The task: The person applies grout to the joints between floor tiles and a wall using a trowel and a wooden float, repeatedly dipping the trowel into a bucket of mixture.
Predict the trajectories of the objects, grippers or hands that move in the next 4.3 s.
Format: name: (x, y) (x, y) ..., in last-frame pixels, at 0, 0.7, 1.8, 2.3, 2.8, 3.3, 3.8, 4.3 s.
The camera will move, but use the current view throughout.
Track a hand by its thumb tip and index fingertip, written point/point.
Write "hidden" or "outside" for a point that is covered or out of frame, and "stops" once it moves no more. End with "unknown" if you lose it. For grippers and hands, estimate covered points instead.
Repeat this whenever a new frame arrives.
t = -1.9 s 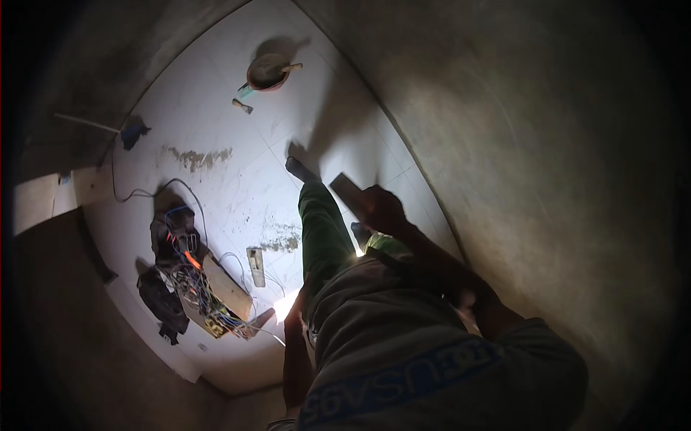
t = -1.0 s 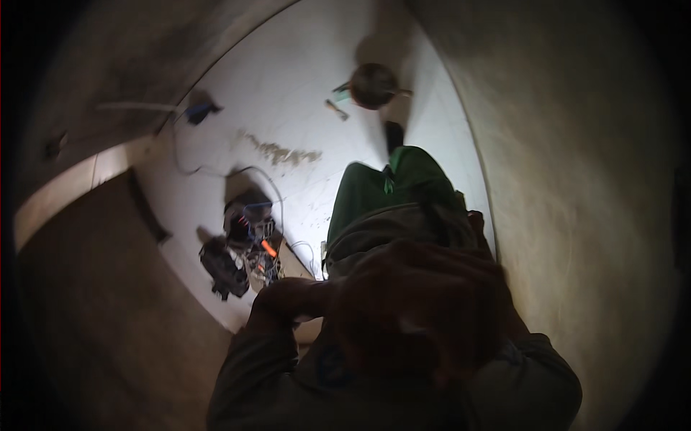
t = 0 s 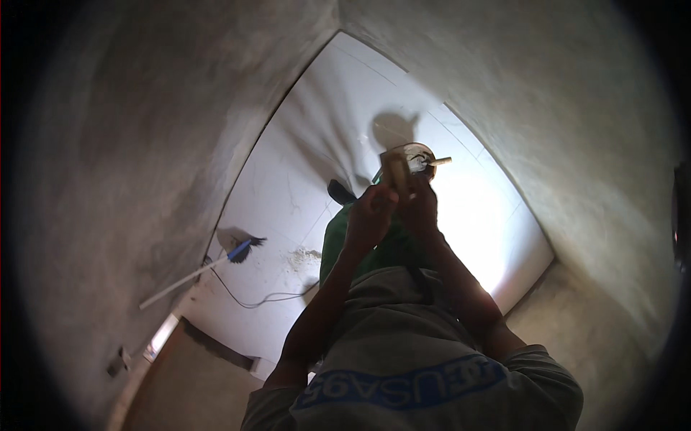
wooden float: (396, 175) (323, 85) (341, 32) (343, 30) (340, 29) (345, 29) (341, 26) (354, 35)
left hand: (394, 194)/(387, 187) (331, 77)/(327, 78) (339, 35)/(341, 30) (340, 31)/(345, 28) (335, 32)/(342, 28) (342, 34)/(346, 29) (341, 32)/(341, 22) (351, 39)/(353, 29)
right hand: (395, 188)/(404, 177) (361, 153)/(363, 150) (370, 83)/(371, 80) (379, 82)/(383, 77) (376, 83)/(379, 76) (379, 91)/(384, 84) (381, 97)/(386, 89) (376, 111)/(383, 103)

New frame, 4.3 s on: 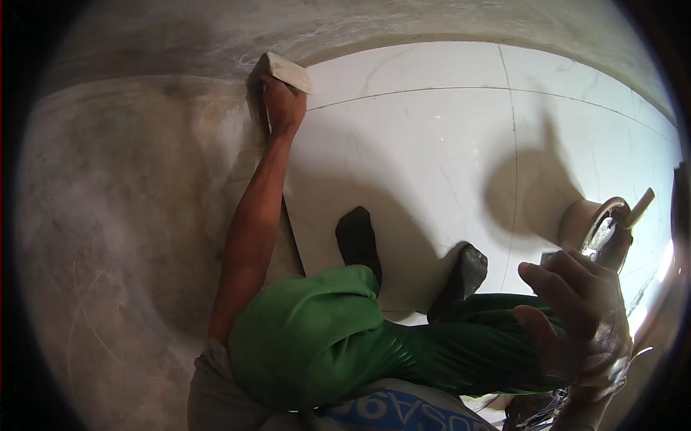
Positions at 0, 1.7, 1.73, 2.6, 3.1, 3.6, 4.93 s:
wooden float: (288, 72) (415, 129) stops
left hand: (294, 84)/(276, 66) (193, 402)/(158, 410) (145, 428)/(113, 418) (194, 331)/(228, 253) (167, 285)/(221, 193) (362, 83)/(364, 65) (299, 97)/(289, 94)
right hand: (529, 312)/(538, 271) (637, 341)/(637, 303) (640, 328)/(630, 295) (628, 342)/(655, 298) (633, 326)/(652, 285) (640, 280)/(654, 246) (564, 226)/(559, 219)

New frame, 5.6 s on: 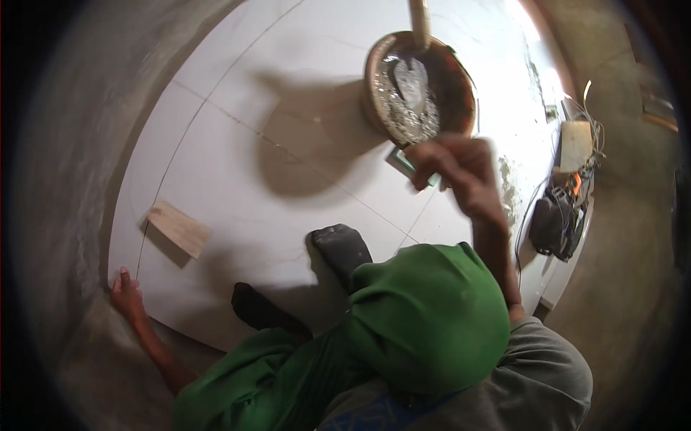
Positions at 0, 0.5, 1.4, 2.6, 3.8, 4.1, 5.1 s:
wooden float: (178, 228) (178, 228) (180, 235) (179, 242) (156, 269) (169, 315) (184, 302)
metal trowel with wooden handle: (412, 75) (412, 75) (461, 96) (420, 121) (269, 135) (130, 268) (93, 283)
left hand: (124, 269)/(128, 271) (150, 261)/(145, 252) (165, 235)/(163, 223) (166, 247)/(166, 232) (167, 262)/(166, 245) (185, 299)/(181, 282) (204, 303)/(194, 285)
right hand: (424, 148)/(409, 157) (417, 64)/(407, 47) (495, 127)/(498, 127) (465, 126)/(459, 123) (349, 124)/(336, 121) (163, 219)/(151, 220) (115, 263)/(123, 254)

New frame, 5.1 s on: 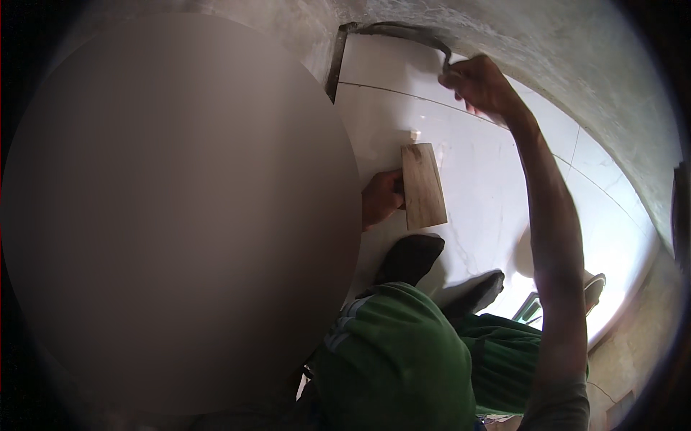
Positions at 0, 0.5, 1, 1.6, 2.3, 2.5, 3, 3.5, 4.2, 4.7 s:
wooden float: (423, 185) (419, 187) (419, 188) (420, 186) (420, 186) (420, 187) (416, 187) (406, 184) (395, 154) (446, 132)
metal trowel with wooden handle: (416, 36) (380, 34) (408, 33) (394, 36) (386, 32) (416, 37) (421, 42) (476, 63) (606, 306) (569, 300)
left hand: (410, 201)/(423, 183) (405, 202)/(419, 182) (408, 199)/(420, 182) (409, 196)/(421, 181) (407, 199)/(420, 181) (406, 198)/(420, 180) (405, 197)/(416, 184) (396, 194)/(407, 181) (389, 171)/(400, 151) (442, 135)/(442, 118)
right hand: (447, 79)/(456, 92) (411, 81)/(413, 80) (440, 72)/(453, 84) (432, 86)/(434, 88) (415, 75)/(420, 74) (449, 87)/(448, 85) (452, 92)/(461, 95) (499, 104)/(506, 115) (597, 338)/(599, 333) (571, 326)/(573, 322)

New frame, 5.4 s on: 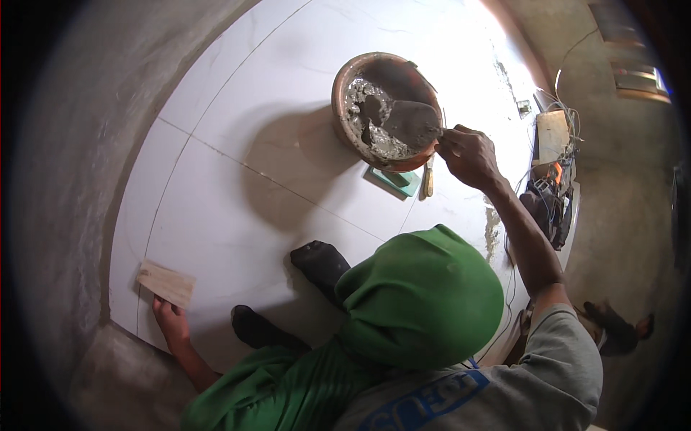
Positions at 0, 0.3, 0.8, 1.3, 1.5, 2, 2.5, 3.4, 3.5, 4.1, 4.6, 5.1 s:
wooden float: (166, 283) (162, 278) (162, 291) (175, 321) (180, 324) (177, 328) (174, 328) (174, 324) (185, 330) (254, 396) (240, 389) (246, 391)
metal trowel with wooden handle: (415, 123) (390, 99) (425, 80) (127, 238) (114, 260) (102, 257) (107, 252) (106, 267) (104, 262) (105, 296) (101, 305) (109, 289)
left hand: (165, 293)/(163, 280) (164, 291)/(160, 278) (165, 306)/(160, 292) (178, 328)/(176, 318) (180, 332)/(178, 321) (179, 333)/(177, 324) (175, 338)/(175, 328) (178, 337)/(175, 326) (188, 342)/(184, 331) (249, 404)/(240, 394) (240, 397)/(232, 387) (241, 394)/(233, 385)
right hand: (446, 143)/(443, 144) (432, 95)/(427, 93) (450, 95)/(443, 88) (150, 220)/(151, 210) (133, 246)/(137, 238) (122, 242)/(124, 231) (125, 232)/(128, 227) (128, 246)/(129, 242) (126, 245)/(128, 240) (126, 285)/(126, 276) (119, 299)/(116, 292) (132, 275)/(132, 271)

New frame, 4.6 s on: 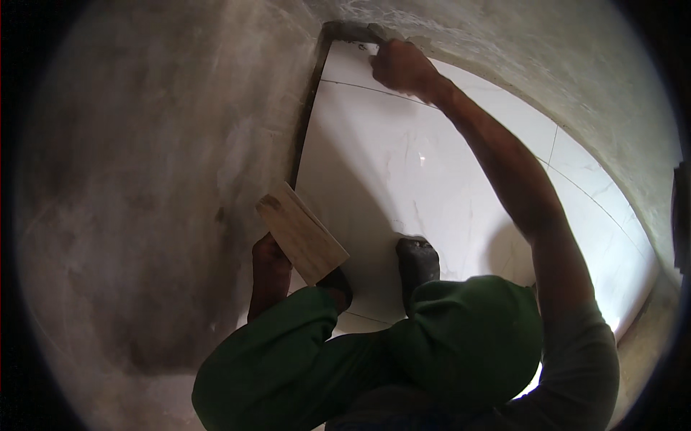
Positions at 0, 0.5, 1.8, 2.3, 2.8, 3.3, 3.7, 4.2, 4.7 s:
wooden float: (301, 234) (294, 238) (327, 159) (322, 34) (321, 56) (344, 56) (368, 57) (369, 58) (392, 76)
metal trowel with wooden handle: (360, 34) (378, 47) (450, 87) (496, 162) (470, 155) (506, 176) stops
left hand: (293, 238)/(294, 220) (291, 235)/(292, 218) (323, 175)/(316, 149) (318, 41)/(309, 28) (319, 63)/(322, 65) (346, 56)/(345, 50) (370, 65)/(368, 52) (359, 60)/(367, 53) (384, 77)/(383, 66)
right hand: (381, 67)/(376, 57) (406, 84)/(406, 82) (464, 136)/(463, 154) (492, 200)/(485, 218) (466, 196)/(456, 209) (497, 207)/(484, 216) stops

